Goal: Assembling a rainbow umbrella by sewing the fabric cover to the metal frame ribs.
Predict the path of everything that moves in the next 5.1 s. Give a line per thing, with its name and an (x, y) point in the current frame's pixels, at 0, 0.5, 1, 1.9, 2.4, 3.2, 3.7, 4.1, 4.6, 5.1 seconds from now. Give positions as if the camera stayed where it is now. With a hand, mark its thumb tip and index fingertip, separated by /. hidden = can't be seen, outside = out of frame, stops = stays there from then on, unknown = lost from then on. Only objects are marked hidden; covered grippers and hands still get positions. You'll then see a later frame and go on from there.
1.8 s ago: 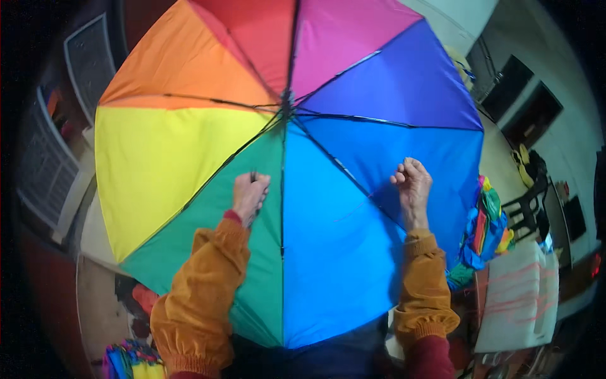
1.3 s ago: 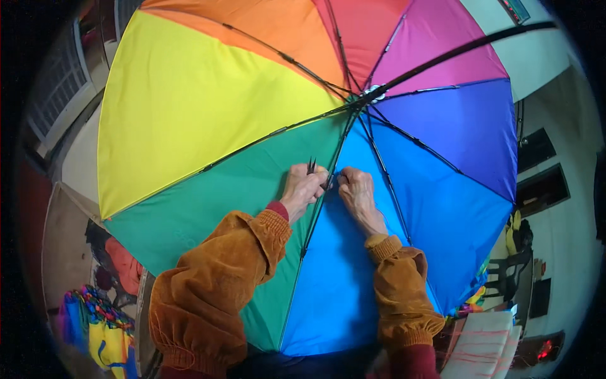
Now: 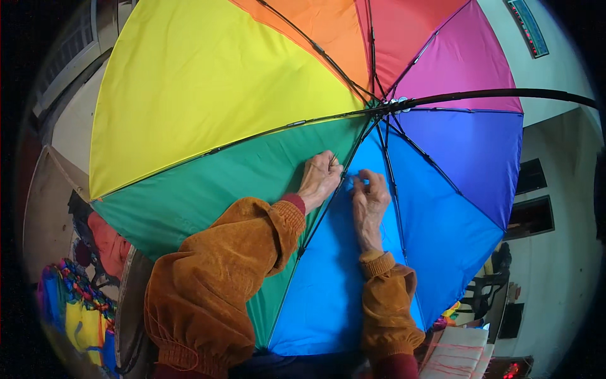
right hand: (357, 180)/(359, 181) (335, 191)/(339, 204) (342, 186)/(345, 192) (341, 181)/(345, 178) (341, 179)/(345, 179) (329, 198)/(335, 207) (331, 200)/(338, 209) (331, 200)/(339, 210) (334, 201)/(334, 213) (336, 195)/(339, 208)

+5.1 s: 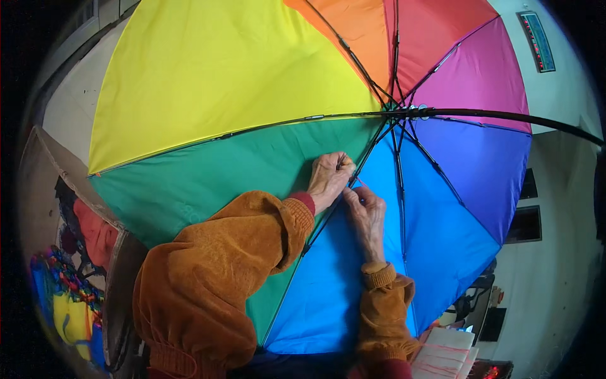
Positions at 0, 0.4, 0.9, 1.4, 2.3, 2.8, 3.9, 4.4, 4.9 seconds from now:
small black thread snips: (336, 159) (337, 157) (333, 162) (333, 162) (323, 160) (328, 162) (324, 159) stops
needle with pink thread: (357, 178) (356, 173) (356, 172) (380, 180) (342, 176) (343, 171) (355, 178) stops
left hand: (353, 163)/(347, 168) (353, 161)/(347, 165) (351, 167)/(345, 170) (349, 165)/(344, 172) (341, 165)/(337, 171) (345, 164)/(343, 170) (342, 163)/(336, 166) (337, 157)/(332, 162) unknown
right hand: (345, 192)/(346, 205) (329, 199)/(325, 215) (362, 178)/(361, 180) (383, 182)/(381, 187) (350, 187)/(348, 187) (348, 181)/(349, 184) (369, 175)/(367, 173) (368, 174)/(365, 175) (366, 175)/(364, 176)

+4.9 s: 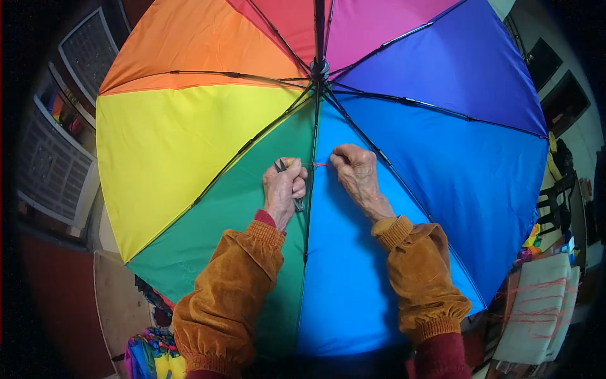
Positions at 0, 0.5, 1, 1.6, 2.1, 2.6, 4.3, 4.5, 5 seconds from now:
small black thread snips: (284, 170) (285, 170) (286, 172) (300, 168) (289, 169) (294, 165) (298, 163) (297, 164) (282, 166)
needle with pink thread: (325, 165) (319, 164) (324, 165) (403, 163) (326, 169) (319, 163) (320, 156) (320, 154) (329, 140)
right hand: (335, 157)/(335, 159) (330, 160)/(331, 160) (336, 167)/(334, 166) (412, 143)/(410, 148) (338, 176)/(341, 176) (327, 168)/(327, 169) (328, 162)/(329, 162) (326, 161)/(324, 159) (337, 120)/(335, 128)

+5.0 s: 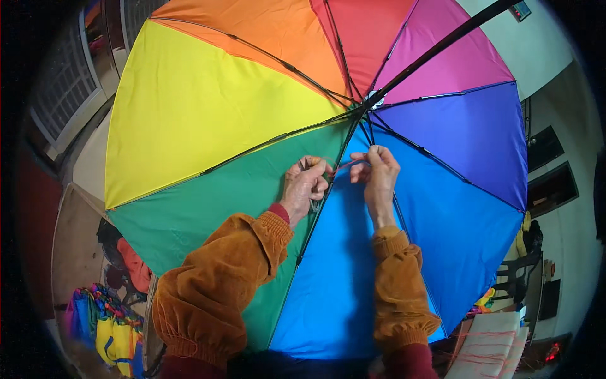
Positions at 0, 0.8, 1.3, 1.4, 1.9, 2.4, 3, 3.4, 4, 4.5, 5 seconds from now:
open rainbow umbrella: (362, 113) (361, 115) (349, 117) (350, 115) (356, 117) (355, 116) (352, 119) (350, 116) (348, 115) (347, 118) (359, 119)
small black thread snips: (305, 169) hidden hidden hidden (313, 171) (314, 171) (316, 172) (317, 171) (315, 169) (314, 172) (321, 175)
needle with pink thread: (355, 162) (368, 147) (357, 106) (351, 122) (336, 183) (335, 180) (338, 182) (337, 172) (343, 172) (362, 101) (304, 108)
left hand: (324, 162)/(321, 167) (331, 173)/(328, 175) (335, 174)/(331, 177) (331, 172)/(327, 179) (331, 174)/(325, 182) (331, 174)/(329, 180) (333, 178)/(325, 184) (332, 178)/(324, 181) (334, 180)/(326, 181) (333, 178)/(326, 184) (326, 176)/(320, 184)
right hand: (369, 148)/(364, 154) (379, 130)/(373, 136) (362, 95)/(356, 100) (357, 115)/(355, 120) (344, 186)/(347, 189) (342, 183)/(343, 187) (342, 188)/(343, 189) (343, 178)/(338, 172) (354, 157)/(351, 165) (373, 89)/(364, 99) (301, 98)/(299, 105)

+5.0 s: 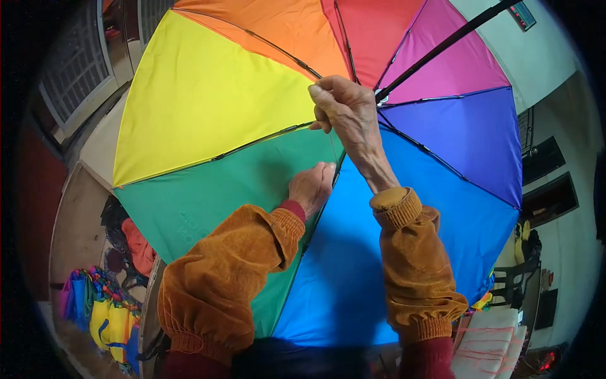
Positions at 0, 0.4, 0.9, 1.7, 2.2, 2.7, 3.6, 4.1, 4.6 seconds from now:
open rainbow umbrella: (366, 109) (367, 111) (367, 106) (375, 113) (375, 120) (373, 121) (384, 120) (375, 116) (364, 114)
small black thread snips: (326, 166) (331, 169) (324, 166) hidden hidden (322, 167) (311, 169) (317, 175) (323, 172)
needle with pink thread: (316, 99) (312, 98) (324, 90) (375, 182) (399, 194) (351, 232) (331, 180) (338, 186) (348, 184)
left hand: (331, 168)/(324, 176) (329, 172)/(326, 176) (329, 169)/(326, 169) (284, 186)/(275, 183) (312, 238)/(303, 234) (332, 172)/(325, 183) (323, 171)/(319, 180) (329, 181)/(326, 188) (336, 176)/(333, 184)
right hand: (315, 89)/(311, 96) (312, 92)/(308, 99) (337, 95)/(331, 105) (369, 192)/(369, 195) (404, 206)/(403, 207) (334, 255)/(334, 253) (328, 189)/(331, 191) (340, 195)/(343, 196) (352, 190)/(354, 193)

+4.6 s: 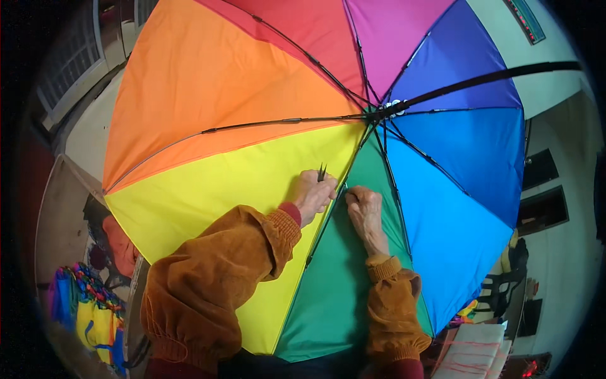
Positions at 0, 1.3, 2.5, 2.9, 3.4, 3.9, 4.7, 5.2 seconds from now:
small black thread snips: (321, 176) (312, 164) (325, 172) (320, 171) stops
needle with pink thread: (346, 189) (350, 184) (344, 176) (386, 186) (347, 191) (341, 184) (344, 182) (354, 186)
left hand: (334, 181)/(331, 190) (330, 168)/(325, 175) (341, 173)/(335, 182) (336, 174)/(331, 180) (334, 176)/(329, 183) (335, 176)/(330, 184) (334, 170)/(328, 177) (332, 170)/(327, 175)
right hand: (350, 197)/(351, 200) (358, 184)/(356, 180) (349, 183)/(350, 180) (413, 182)/(412, 186) (353, 193)/(355, 194) (348, 191)/(350, 194) (352, 185)/(350, 181) (367, 181)/(363, 180)

